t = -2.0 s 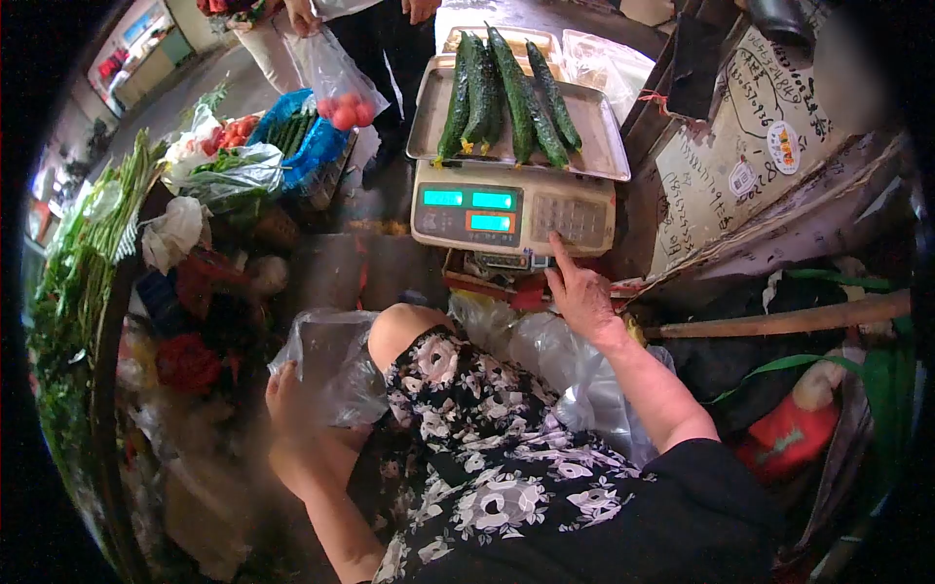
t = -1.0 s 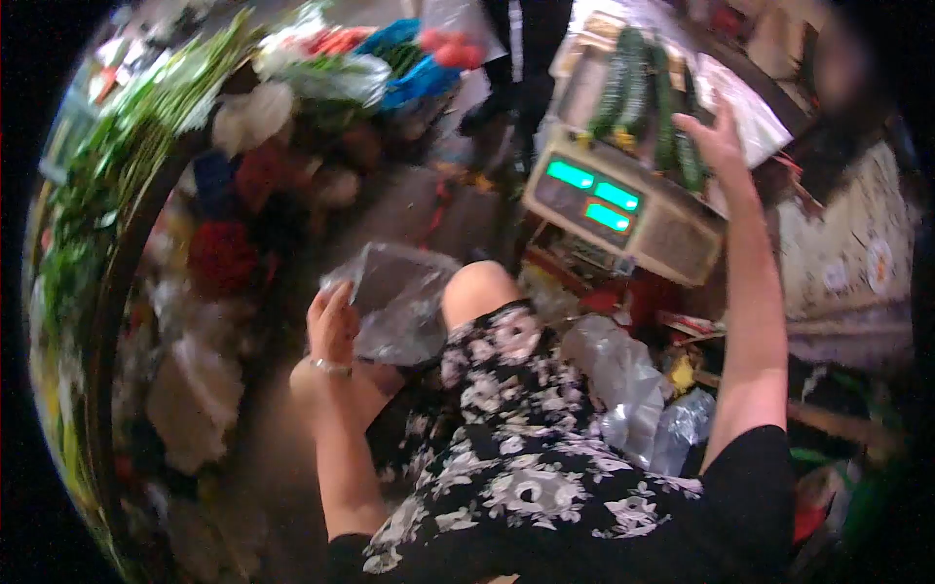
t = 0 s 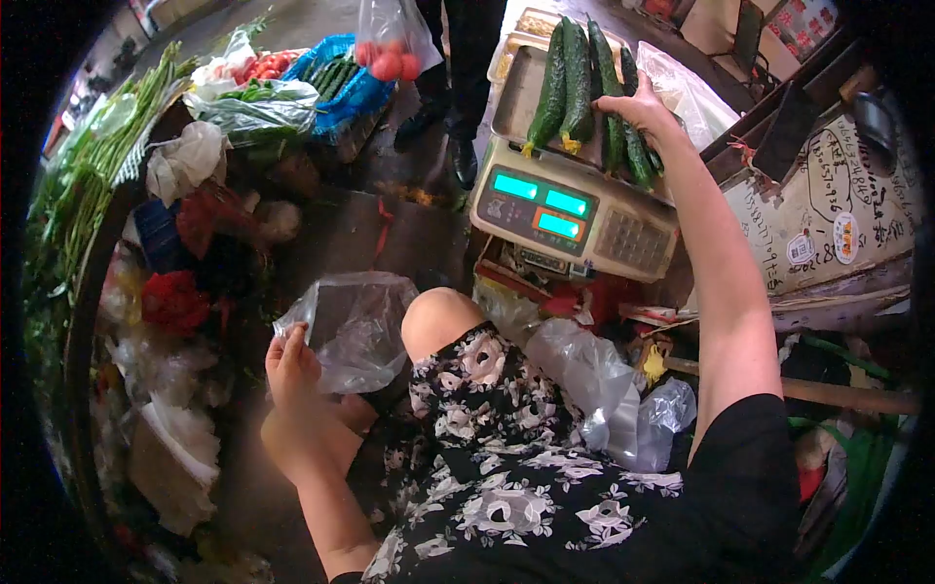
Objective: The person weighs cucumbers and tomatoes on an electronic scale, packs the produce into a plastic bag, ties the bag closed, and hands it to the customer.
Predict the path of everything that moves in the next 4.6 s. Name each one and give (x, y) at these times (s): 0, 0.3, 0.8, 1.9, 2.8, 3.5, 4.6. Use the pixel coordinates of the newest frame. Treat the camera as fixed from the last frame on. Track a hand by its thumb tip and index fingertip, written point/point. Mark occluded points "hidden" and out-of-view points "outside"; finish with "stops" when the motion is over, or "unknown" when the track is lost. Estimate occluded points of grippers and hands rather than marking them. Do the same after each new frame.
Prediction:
pair of green cucumbers: (624, 107) (627, 106) (632, 109) (656, 130) (638, 128) (689, 101) (640, 132)
clear plastic carrier bag: (354, 331) (352, 333) (353, 335) (301, 339) (343, 318) (317, 347) (355, 341)
left hand: (296, 329)/(302, 325) (297, 327)/(302, 325) (297, 330)/(300, 331) (249, 328)/(254, 316) (247, 345)/(256, 326) (208, 368)/(216, 331) (268, 401)/(273, 377)
right hand: (598, 104)/(642, 74) (600, 105)/(638, 78) (623, 115)/(647, 78) (655, 141)/(660, 101) (637, 148)/(658, 124) (682, 105)/(680, 95) (631, 115)/(646, 86)

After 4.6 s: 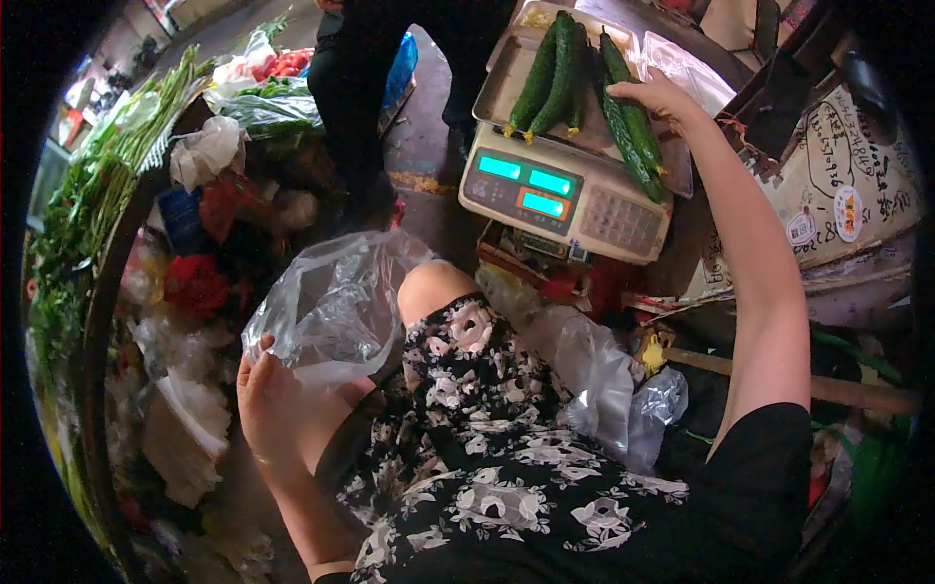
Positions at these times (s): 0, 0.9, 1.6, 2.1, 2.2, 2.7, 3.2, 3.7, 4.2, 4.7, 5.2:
pair of green cucumbers: (628, 114) (628, 113) (637, 120) (653, 115) (665, 103) (546, 16) (271, 438) (401, 461) (432, 446) (433, 436) (427, 454)
bunch of three green cucumbers: (552, 77) (552, 77) (552, 77) (552, 77) (552, 77) (552, 77) (552, 77) (552, 77) (559, 77) (574, 87) (588, 127)
clear plastic carrier bag: (343, 307) (338, 319) (330, 357) (334, 363) (333, 371) (245, 398) (240, 413) (350, 462) (354, 413) (369, 397) (379, 425)
left hand: (261, 355)/(267, 334) (308, 361)/(305, 350) (323, 346)/(324, 341) (322, 347)/(319, 346) (314, 351)/(311, 346) (183, 374)/(191, 301) (119, 533)/(91, 455) (168, 524)/(145, 456) (185, 468)/(161, 394) (197, 450)/(181, 390) (195, 474)/(174, 413)
right hand: (606, 92)/(631, 68) (604, 101)/(631, 80) (601, 111)/(610, 73) (630, 95)/(636, 81) (645, 80)/(650, 67) (369, 157)/outside (318, 444)/(232, 399) (440, 461)/(367, 422) (541, 66)/(597, 41) (556, 96)/(591, 38) (591, 138)/(572, 89)

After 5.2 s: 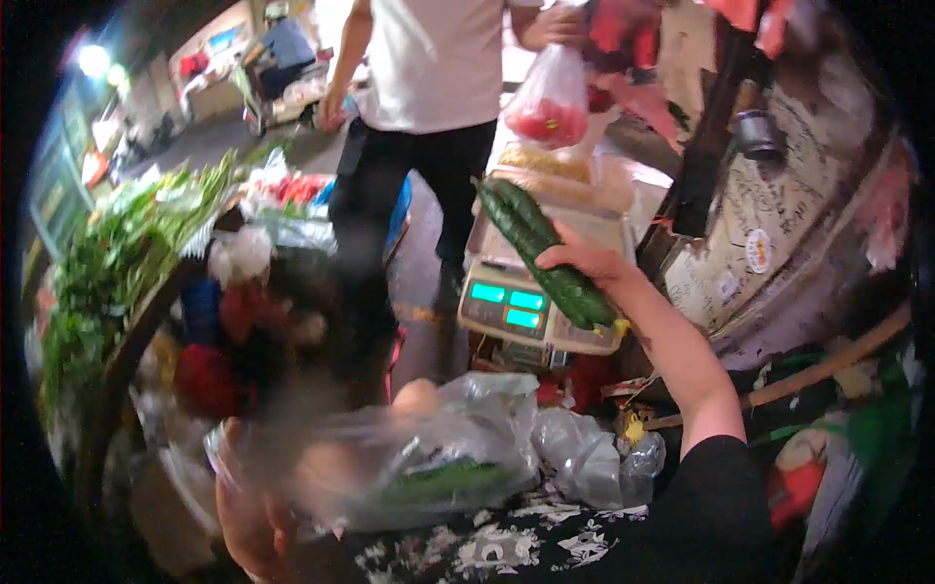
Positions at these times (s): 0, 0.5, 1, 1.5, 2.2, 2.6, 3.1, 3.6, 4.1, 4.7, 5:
pair of green cucumbers: (446, 482) (402, 516) (299, 485) hidden hidden hidden hidden hidden hidden hidden hidden
bunch of three green cucumbers: (544, 254) (367, 273) (351, 505) (400, 486) (414, 490) (427, 487) (433, 479) stops
clear plastic carrier bag: (409, 460) (374, 462) (368, 476) (387, 485) (391, 490) (411, 485) (422, 481) (424, 473) (407, 481) (453, 470) (477, 463)
thin translucent plastic bag: hidden hidden hidden hidden hidden (604, 473) (598, 446) (578, 481) (552, 460) (344, 486) (297, 468)
bundle of clear plastic bags: (592, 458) (592, 458) (592, 458) (592, 458) (592, 458) (592, 458) (632, 484) (617, 514) (603, 484) (600, 464) (580, 448)
left hand: (248, 484)/(233, 439) (244, 494)/(239, 430) (209, 500)/(203, 465) (223, 541)/(213, 500) (200, 550)/(175, 523) (354, 525)/(329, 468) (517, 518)/(531, 495) (549, 489)/(560, 466) (517, 503)/(512, 500) (254, 477)/(259, 450) (237, 456)/(244, 428)
right hand: (543, 262)/(532, 228) (335, 420)/(321, 278) (404, 527)/(333, 471) (439, 488)/(389, 450) (589, 440)/(552, 417) (598, 441)/(590, 419) (624, 419)/(617, 418) (574, 480)/(580, 473) (561, 458)/(546, 438) (557, 497)/(547, 488) (587, 401)/(581, 396)

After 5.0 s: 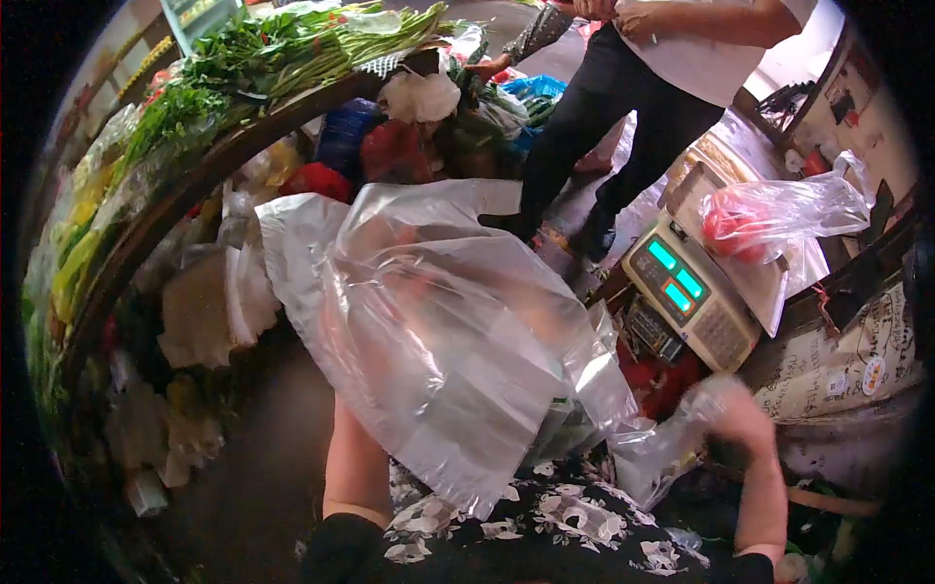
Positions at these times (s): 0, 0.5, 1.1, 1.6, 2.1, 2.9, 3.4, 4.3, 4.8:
clear plastic carrier bag: (577, 409) (577, 409) (516, 393) (519, 388) (519, 378) (519, 386) (532, 393) stops
thin translucent plastic bag: (431, 328) (443, 293) (550, 95) (545, 105) (564, 103) outside stops
left hand: (356, 283)/(380, 256) (364, 268)/(392, 241) (446, 308)/(471, 306) (445, 308)/(468, 308) (454, 303)/(475, 303) (460, 304)/(476, 307) (472, 314)/(485, 312) stops
right hand: (698, 407)/(693, 399) (498, 208)/(490, 208) (586, 39)/(577, 46) (578, 48)/(569, 56) (578, 51)/(572, 57) (633, 283)/(642, 254) (696, 362)/(725, 337) (702, 348)/(716, 330) (607, 448)/(609, 437)

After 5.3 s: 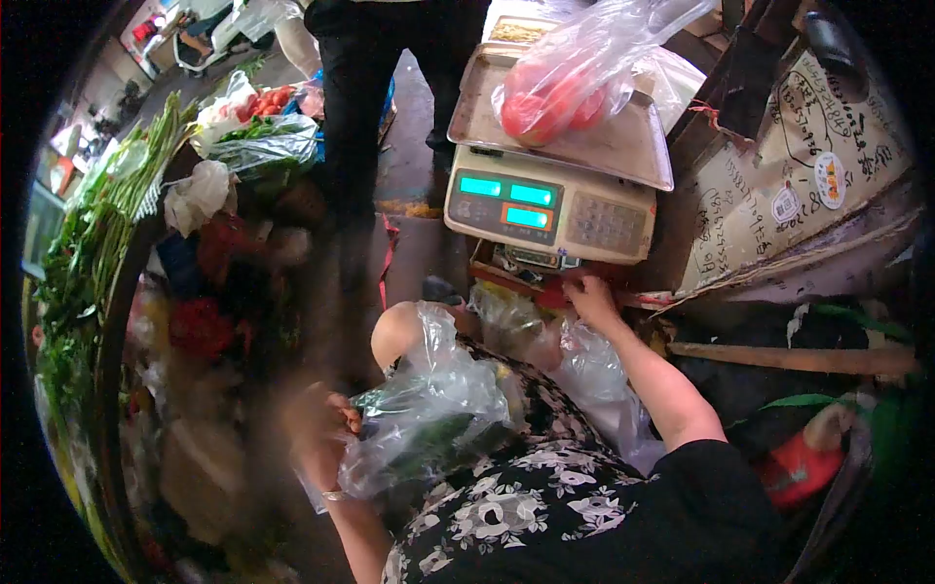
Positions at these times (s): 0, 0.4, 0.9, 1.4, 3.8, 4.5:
clear plastic carrier bag: (424, 416) (425, 417) (418, 425) (397, 435) (373, 552) (404, 486)
clear bag of red tomatoes: (560, 91) (560, 91) (560, 91) (552, 80) (370, 484) (380, 484)
left hand: (307, 400)/(319, 383) (304, 396)/(318, 382) (304, 398)/(321, 387) (306, 404)/(317, 388) (369, 555)/(308, 516) (362, 513)/(344, 495)
right hand: (565, 286)/(566, 277) (544, 293)/(538, 280) (615, 85)/(674, 62) (590, 13)/(581, 8) (340, 434)/(335, 428) (385, 428)/(357, 401)

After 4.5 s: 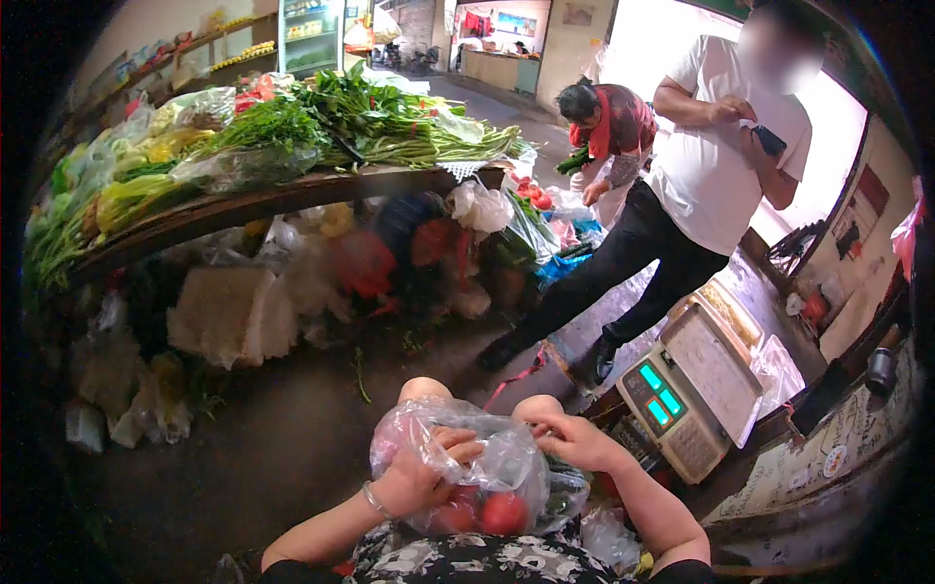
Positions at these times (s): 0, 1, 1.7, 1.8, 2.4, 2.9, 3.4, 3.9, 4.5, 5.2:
bunch of three green cucumbers: (535, 470) (535, 470) (516, 465) (535, 468) (565, 477) hidden hidden hidden hidden hidden
clear plastic carrier bag: (511, 479) (488, 462) (507, 463) (516, 464) (511, 469) (511, 478) (515, 450) (540, 463) (508, 461) (537, 483)
clear bag of red tomatoes: (456, 474) (443, 476) (452, 480) (462, 477) (481, 479) (490, 479) (499, 465) (526, 480) (493, 474) (521, 491)
left hand: (458, 472)/(479, 449) (453, 502)/(470, 484) (458, 476)/(459, 459) (466, 463)/(469, 436) (404, 478)/(419, 465) (392, 390)/(411, 395) (426, 360)/(444, 327) (530, 464)/(529, 371) (555, 412)/(555, 443) (542, 451)/(558, 440)
right hand: (538, 439)/(530, 414) (516, 494)/(504, 481) (602, 451)/(602, 447) (630, 443)/(629, 438) (644, 462)/(650, 433) (682, 408)/(683, 401) (685, 381)/(681, 363) (631, 406)/(616, 363) (574, 440)/(568, 410) (550, 426)/(526, 429)

